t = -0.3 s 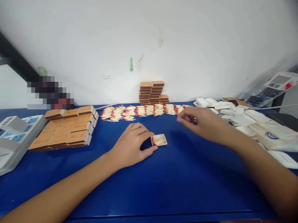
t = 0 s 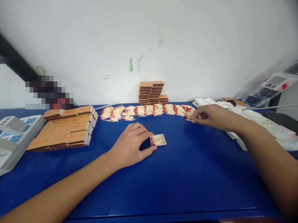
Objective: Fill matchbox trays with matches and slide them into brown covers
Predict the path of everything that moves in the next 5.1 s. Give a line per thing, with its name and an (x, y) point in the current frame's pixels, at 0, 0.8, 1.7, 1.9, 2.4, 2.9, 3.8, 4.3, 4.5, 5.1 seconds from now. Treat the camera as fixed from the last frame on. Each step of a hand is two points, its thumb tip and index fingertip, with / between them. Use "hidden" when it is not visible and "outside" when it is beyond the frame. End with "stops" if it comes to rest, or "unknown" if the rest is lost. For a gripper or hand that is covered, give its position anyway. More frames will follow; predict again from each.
red-tipped match: (190, 120) (170, 128) hidden hidden hidden hidden hidden hidden hidden hidden
red-tipped match: hidden hidden hidden (189, 118) (184, 120) (157, 137) hidden hidden hidden hidden
red-tipped match: hidden hidden hidden hidden hidden (195, 124) (195, 123) (195, 123) (195, 124) (187, 120)
right hand: (193, 120)/(195, 122) (173, 127)/(176, 130) (195, 119)/(193, 121) (194, 118)/(193, 121) (186, 121)/(189, 123) (161, 138)/(163, 140) (180, 119)/(184, 122) (193, 119)/(195, 123) (194, 121)/(195, 122) (187, 120)/(191, 123)

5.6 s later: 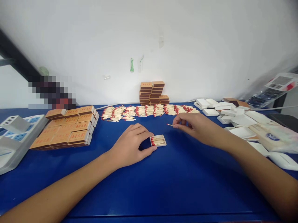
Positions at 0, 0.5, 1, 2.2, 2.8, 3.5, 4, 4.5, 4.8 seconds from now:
red-tipped match: hidden hidden hidden hidden hidden (191, 122) (190, 122) (190, 122) (184, 122)
right hand: (173, 124)/(175, 128) (171, 127)/(170, 129) (168, 128)/(168, 131) (193, 119)/(193, 120) (189, 120)/(194, 120) (191, 123)/(196, 124) (189, 123)/(195, 124) (188, 123)/(194, 124) (182, 123)/(187, 125)

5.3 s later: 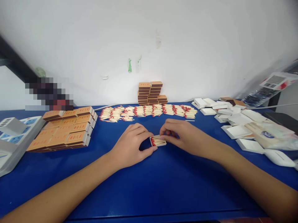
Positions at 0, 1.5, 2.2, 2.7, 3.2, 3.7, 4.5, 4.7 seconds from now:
red-tipped match: hidden hidden hidden (187, 118) (165, 132) (158, 135) stops
right hand: (162, 135)/(163, 137) (160, 134)/(159, 137) (194, 117)/(190, 119) (190, 119)/(191, 121) (169, 130)/(171, 133) (165, 136)/(164, 139) (162, 135)/(162, 138) (162, 135)/(162, 138)

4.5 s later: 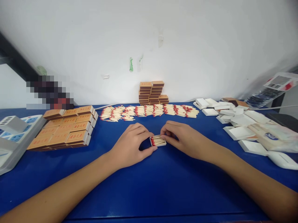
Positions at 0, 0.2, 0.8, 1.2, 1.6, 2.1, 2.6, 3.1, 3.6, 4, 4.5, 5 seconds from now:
white matchbox tray full of matches: (158, 141) (158, 141) (157, 142) (156, 141) (152, 135) (146, 123) (148, 122) (148, 121) (147, 120) (147, 122) (147, 136) (141, 126)
brown matchbox cover: (163, 97) (163, 97) (163, 97) (162, 96) (171, 92) (158, 118) (160, 117) (161, 115) (160, 116) (159, 119) (152, 132) (148, 125)
left hand: (156, 147)/(156, 138) (156, 147)/(156, 138) (155, 148)/(155, 139) (154, 147)/(154, 137) (151, 140)/(150, 133) (145, 129)/(142, 122) (146, 128)/(144, 121) (146, 127)/(144, 120) (146, 128)/(145, 119) (147, 129)/(145, 120) (157, 146)/(152, 122) (144, 129)/(144, 120)
right hand: (163, 135)/(163, 139) (163, 135)/(162, 138) (186, 106)/(187, 109) (162, 97)/(172, 100) (172, 93)/(178, 99) (159, 117)/(166, 123) (162, 115)/(168, 123) (163, 114)/(171, 123) (163, 114)/(170, 124) (162, 116)/(167, 124) (157, 126)/(147, 120) (164, 119)/(156, 116)

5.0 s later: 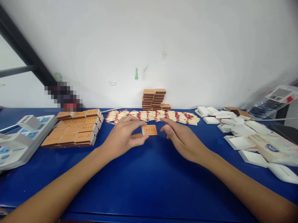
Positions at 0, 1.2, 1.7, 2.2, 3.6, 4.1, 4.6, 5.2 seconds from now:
brown matchbox cover: (150, 130) (61, 125) (63, 122) stops
red-tipped match: hidden hidden hidden hidden hidden hidden (191, 123) (160, 139)
left hand: (146, 134)/(146, 125) (64, 122)/(53, 122) (62, 111)/(55, 107) (136, 142)/(135, 138) (157, 155)/(157, 138) (155, 153)/(152, 147) (152, 148)/(156, 136) (153, 150)/(158, 130)
right hand: (165, 126)/(158, 122) (163, 126)/(166, 136) (162, 127)/(168, 137) (179, 118)/(179, 123) (158, 139)/(163, 147) (192, 125)/(195, 125) (192, 124)/(194, 126) (162, 142)/(160, 142)

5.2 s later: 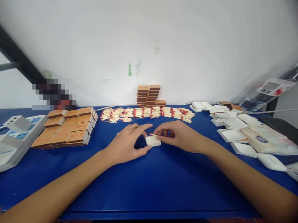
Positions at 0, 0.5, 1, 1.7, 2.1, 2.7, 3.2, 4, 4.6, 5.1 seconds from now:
red-tipped match: (154, 135) (151, 140) (151, 142) (151, 145) stops
red-tipped match: hidden hidden hidden hidden (185, 121) (169, 122) (152, 139) (152, 144) stops
right hand: (156, 138)/(154, 138) (154, 142)/(155, 144) (155, 141)/(154, 144) (188, 121)/(188, 124) (189, 122)/(190, 124) (172, 126)/(175, 127) (159, 140)/(157, 141) (167, 127)/(166, 128) (188, 121)/(188, 123) (181, 122)/(184, 123)

